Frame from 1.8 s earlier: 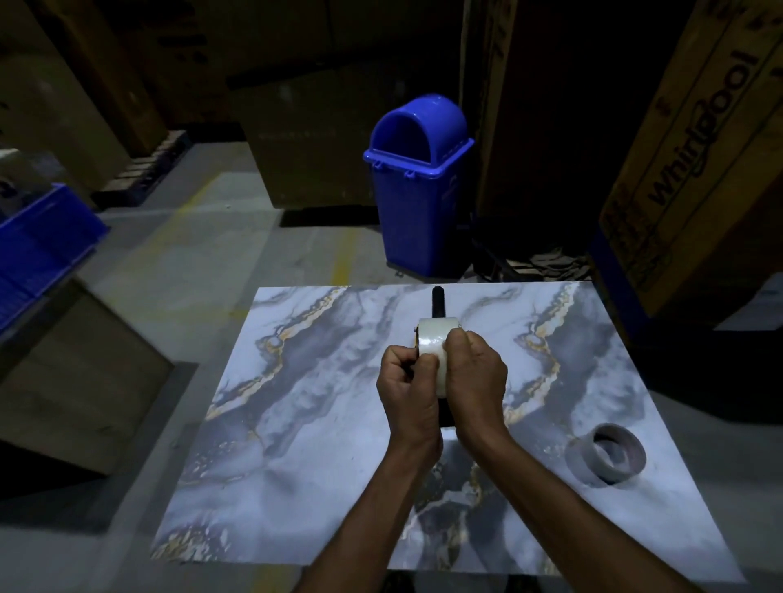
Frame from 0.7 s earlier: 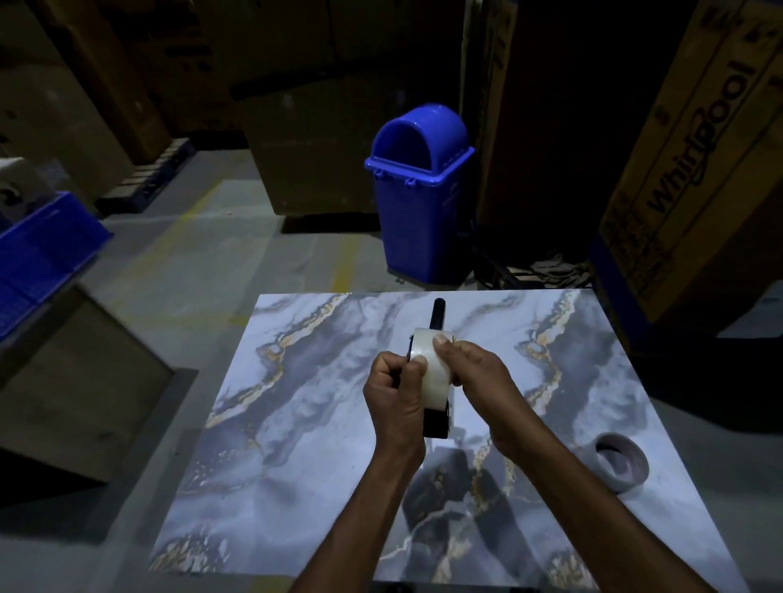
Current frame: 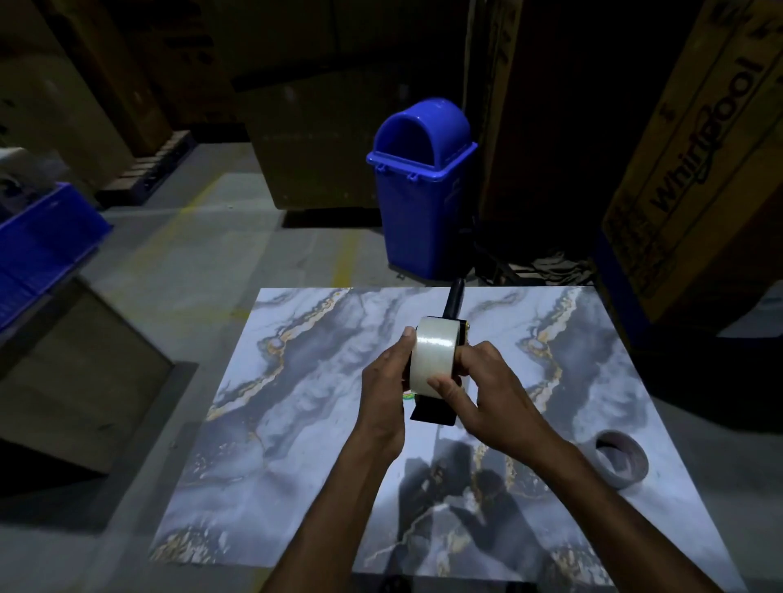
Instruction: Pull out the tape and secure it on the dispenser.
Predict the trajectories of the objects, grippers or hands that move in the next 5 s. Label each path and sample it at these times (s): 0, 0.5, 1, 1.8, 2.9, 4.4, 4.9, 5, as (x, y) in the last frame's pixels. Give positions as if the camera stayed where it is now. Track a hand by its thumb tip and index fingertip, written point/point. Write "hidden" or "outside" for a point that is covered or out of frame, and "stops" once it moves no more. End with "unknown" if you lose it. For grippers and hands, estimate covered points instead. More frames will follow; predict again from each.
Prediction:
yellow and black tape dispenser with clear tape roll: (438, 359) (444, 363) (442, 371) (452, 365) (450, 380) (427, 386) stops
left hand: (409, 332)/(432, 341) (423, 342)/(431, 349) (421, 359)/(428, 371) (425, 357)/(394, 367) (446, 366)/(445, 364) (417, 354)/(418, 374) (416, 364)/(418, 374) (421, 371)/(417, 381)
right hand: (436, 377)/(444, 369) (440, 359)/(453, 376) (458, 325)/(457, 364) (461, 348)/(465, 379) (460, 366)/(461, 387) (433, 364)/(439, 355) (452, 365)/(442, 368) (452, 370)/(443, 375)

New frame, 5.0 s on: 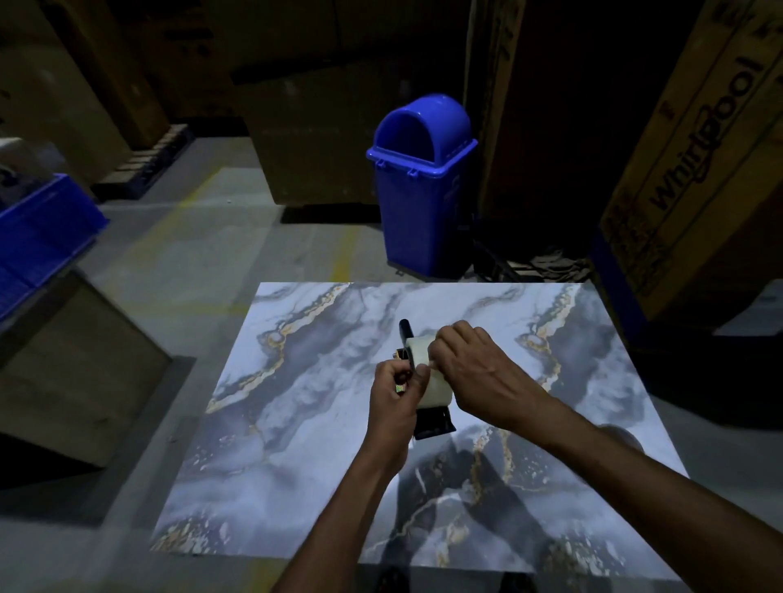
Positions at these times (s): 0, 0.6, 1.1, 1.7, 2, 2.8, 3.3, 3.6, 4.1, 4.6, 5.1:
yellow and black tape dispenser with clear tape roll: (427, 380) (427, 406) (422, 416) (425, 421) (439, 419) (455, 448) (446, 428) (439, 431) (452, 431) (467, 431) (461, 432)
left hand: (423, 364)/(419, 374) (423, 433)/(412, 428) (412, 478)/(405, 455) (431, 362)/(429, 375) (426, 389)/(427, 380) (425, 470)/(420, 439) (434, 482)/(424, 441) (426, 465)/(404, 468) (447, 483)/(437, 479) (453, 484)/(441, 465) (448, 479)/(433, 466)
right hand: (454, 362)/(445, 367) (452, 399)/(441, 386) (439, 393)/(438, 397) (445, 426)/(442, 429) (463, 440)/(458, 436) (493, 439)/(489, 437) (483, 425)/(464, 405) (465, 425)/(449, 403) (485, 432)/(475, 427) (503, 417)/(489, 410) (495, 431)/(484, 423)

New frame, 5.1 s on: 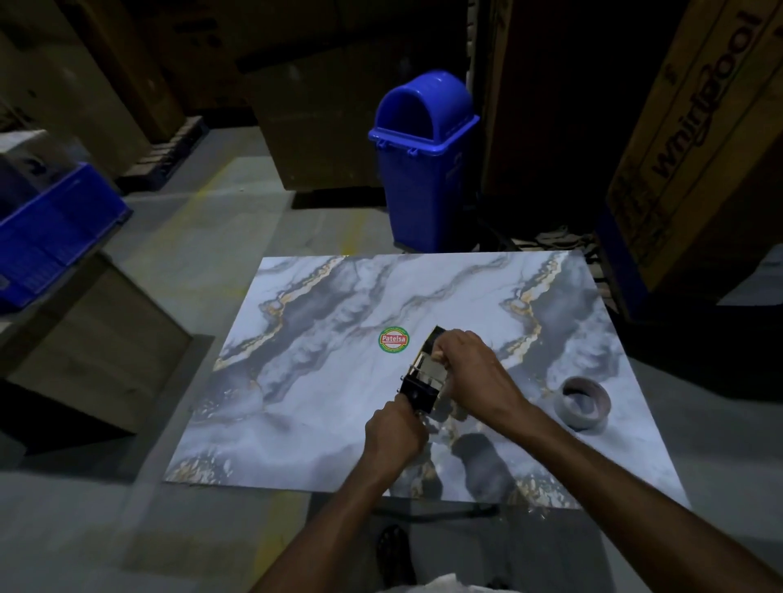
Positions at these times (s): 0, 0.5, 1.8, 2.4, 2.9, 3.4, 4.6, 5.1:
yellow and black tape dispenser with clear tape roll: (427, 374) (426, 377) (426, 379) (416, 386) (413, 351) (394, 346) (410, 334) (440, 333)
left hand: (418, 418)/(406, 407) (416, 417)/(413, 426) (403, 391)/(423, 436) (406, 406)/(415, 439) unknown
right hand: (453, 370)/(442, 361) (459, 324)/(459, 336) (453, 336)/(458, 347) (421, 335)/(423, 349) (408, 419)/(395, 394) (436, 393)/(422, 364) (438, 344)/(440, 351) (483, 228)/(481, 245)

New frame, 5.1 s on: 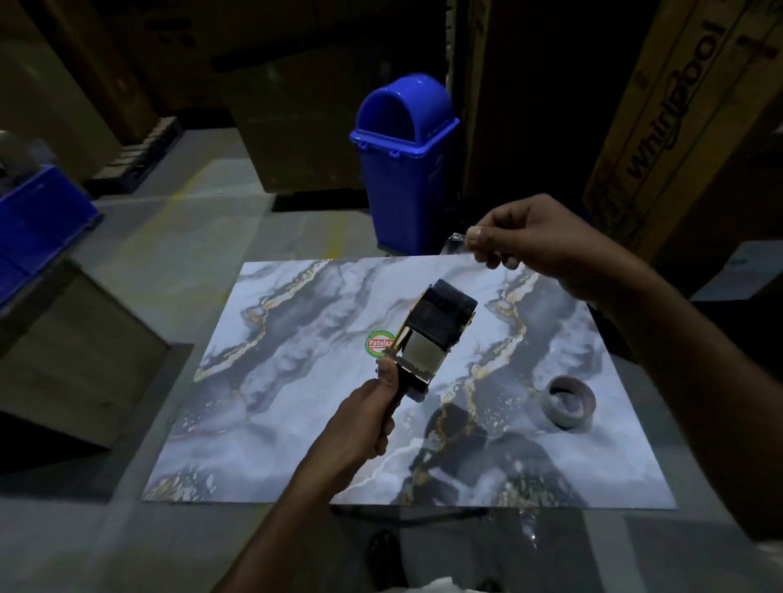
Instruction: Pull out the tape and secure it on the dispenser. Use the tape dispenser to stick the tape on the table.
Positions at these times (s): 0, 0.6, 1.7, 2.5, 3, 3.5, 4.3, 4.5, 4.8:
yellow and black tape dispenser with clear tape roll: (429, 339) (432, 344) (420, 345) (426, 365) (458, 385) (432, 439) (409, 515) (414, 545) (417, 571)
left hand: (389, 357)/(407, 410) (386, 363)/(398, 416) (407, 367)/(389, 429) (397, 367)/(422, 447) (409, 392)/(469, 431) (345, 401)/(410, 442) (364, 470)/(362, 477) (376, 480)/(379, 483) (403, 485)/(401, 486)
right hand: (471, 233)/(469, 250) (486, 263)/(483, 281) (457, 284)/(457, 297) (495, 363)/(500, 400) (428, 432)/(416, 452) (442, 503)/(445, 510) outside outside outside

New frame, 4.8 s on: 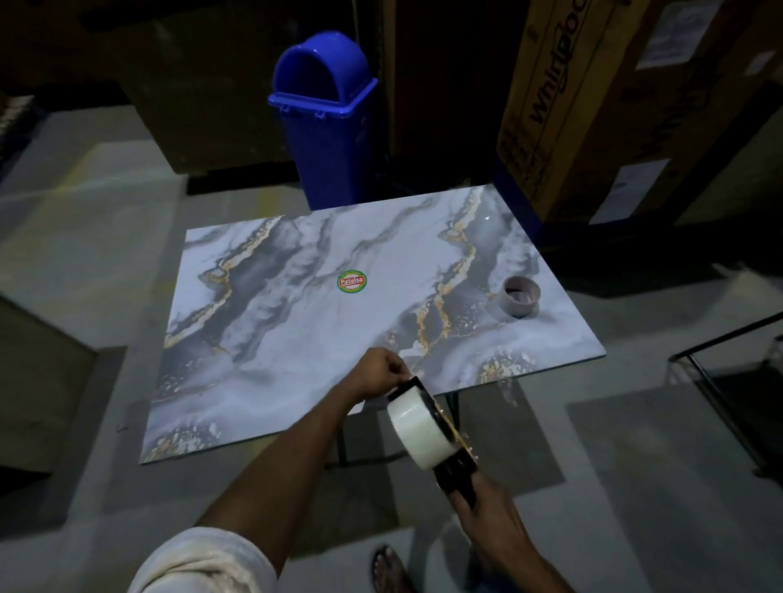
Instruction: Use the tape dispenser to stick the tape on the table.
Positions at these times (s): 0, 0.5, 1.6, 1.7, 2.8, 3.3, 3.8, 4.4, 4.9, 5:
yellow and black tape dispenser with clear tape roll: (432, 432) (457, 444) (462, 460) (464, 475) (458, 442) (449, 436) (450, 427) (456, 427) (505, 451) (511, 448)
left hand: (403, 379)/(401, 381) (444, 385)/(438, 380) (451, 372)/(414, 372) (452, 372)/(412, 372) (449, 370)/(410, 369) (450, 370)/(408, 372) (450, 369)/(410, 371) (451, 369)/(414, 370) (442, 356)/(418, 377) (433, 353)/(417, 371)
right hand: (450, 494)/(447, 492) (465, 496)/(468, 492) (472, 513)/(476, 524) (474, 526)/(476, 540) (479, 492)/(488, 503) (478, 478)/(476, 485) (490, 454)/(486, 455) (495, 437)/(491, 435) (565, 478)/(553, 473) (576, 478)/(561, 468)

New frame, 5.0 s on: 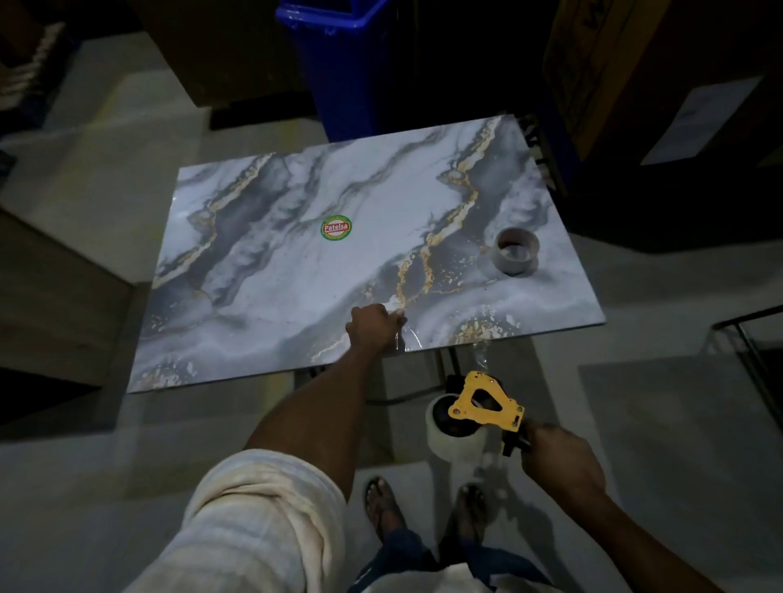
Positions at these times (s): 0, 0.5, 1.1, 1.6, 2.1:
yellow and black tape dispenser with clear tape roll: (476, 413) (452, 317) (359, 220) (329, 185) (319, 185)
left hand: (405, 311)/(389, 328) (366, 273)/(384, 306) (296, 176)/(324, 212) (285, 140)/(316, 181) (282, 163)/(294, 165)
right hand: (536, 450)/(524, 439) (492, 382)/(505, 368) (439, 263)/(422, 244) (385, 187)/(373, 189) (351, 220)/(359, 202)

